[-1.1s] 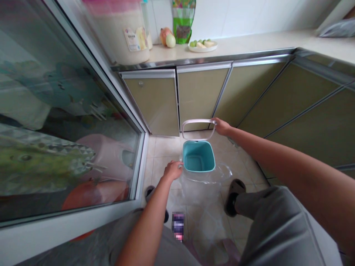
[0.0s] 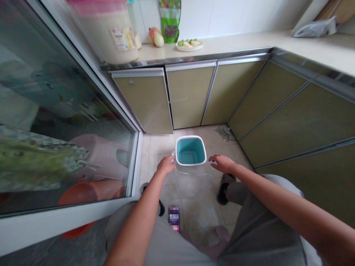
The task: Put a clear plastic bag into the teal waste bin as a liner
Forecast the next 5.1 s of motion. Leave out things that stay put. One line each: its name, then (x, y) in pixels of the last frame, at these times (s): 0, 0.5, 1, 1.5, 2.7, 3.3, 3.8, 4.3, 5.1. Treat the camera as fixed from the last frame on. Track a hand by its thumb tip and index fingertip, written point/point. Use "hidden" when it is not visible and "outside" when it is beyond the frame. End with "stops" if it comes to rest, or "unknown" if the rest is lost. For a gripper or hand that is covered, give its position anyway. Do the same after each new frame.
white hinged rim of the teal bin: (191, 151) (191, 151) (191, 151) (191, 151) (191, 151) (191, 149) (190, 128) stops
left hand: (175, 161)/(175, 158) (180, 184)/(180, 184) (177, 175)/(169, 185) (173, 95)/(181, 123) (167, 162)/(168, 162) (171, 158)/(170, 158) (176, 160)/(175, 156) (178, 160)/(177, 155) (180, 155)/(178, 159)
right hand: (212, 165)/(209, 162) (236, 199)/(242, 205) (235, 175)/(243, 186) (318, 81)/(266, 124) (203, 164)/(201, 164) (205, 159)/(203, 160) (200, 122)/(201, 123) (202, 120)/(204, 120) unknown

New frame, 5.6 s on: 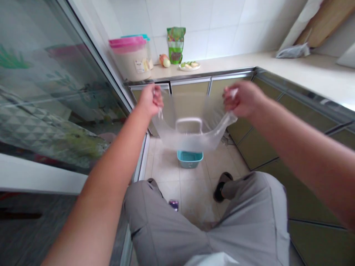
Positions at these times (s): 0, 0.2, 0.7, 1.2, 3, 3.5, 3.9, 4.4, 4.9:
clear plastic bag: (191, 126) (193, 140) (196, 179) (194, 136) (193, 144) (188, 140) (189, 144) (191, 149) (191, 151)

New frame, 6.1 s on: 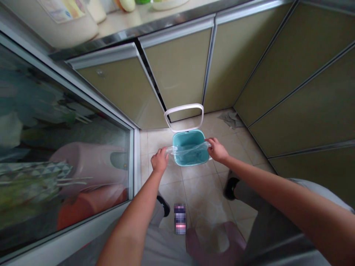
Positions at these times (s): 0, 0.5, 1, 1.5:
left hand: (168, 155)/(167, 149) (166, 148)/(168, 147) (169, 139)/(170, 141) (173, 137)/(173, 140)
right hand: (210, 148)/(204, 141) (207, 141)/(204, 136) (208, 134)/(206, 134) (204, 133)/(203, 133)

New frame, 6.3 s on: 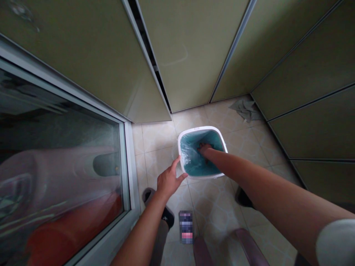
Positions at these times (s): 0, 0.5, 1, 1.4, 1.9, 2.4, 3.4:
clear plastic bag: (201, 153) (201, 153) (201, 154) (207, 163) stops
left hand: (187, 173)/(179, 158) (186, 173)/(179, 157) (186, 173)/(179, 157) (185, 175)/(181, 168) (188, 204)/(172, 210) unknown

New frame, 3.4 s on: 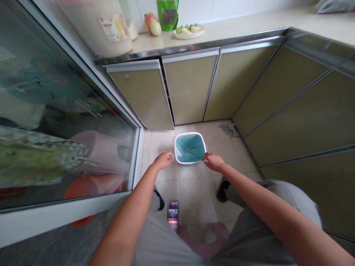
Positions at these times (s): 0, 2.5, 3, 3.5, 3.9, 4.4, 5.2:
clear plastic bag: (190, 149) (191, 149) (190, 149) (201, 181) (209, 228) (199, 201) (197, 190)
left hand: (173, 159)/(174, 159) (172, 149)/(172, 153) (168, 146)/(164, 151) (141, 169)/(143, 169) (146, 184)/(153, 180) (170, 161)/(171, 157) (173, 161)/(172, 159)
right hand: (206, 162)/(203, 161) (205, 147)/(205, 149) (214, 134)/(220, 137) (278, 159)/(282, 164) (289, 188)/(283, 192) unknown

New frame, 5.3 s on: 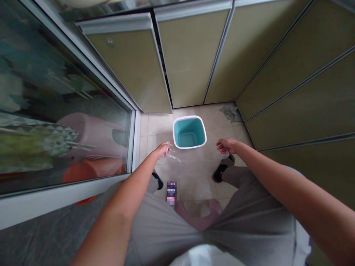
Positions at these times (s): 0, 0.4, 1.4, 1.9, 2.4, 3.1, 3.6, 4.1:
left hand: (170, 146)/(171, 143) (167, 140)/(167, 139) (175, 163)/(175, 162) (184, 160)/(171, 165) (94, 118)/(143, 151) (159, 123)/(160, 129) (166, 147)/(167, 147) (169, 148)/(169, 147)
right hand: (217, 144)/(217, 145) (217, 139)/(218, 141) (217, 142)/(218, 145) (206, 158)/(218, 167) outside/(269, 133) (212, 117)/(217, 128) (202, 148)/(198, 146) (202, 138)/(199, 138)

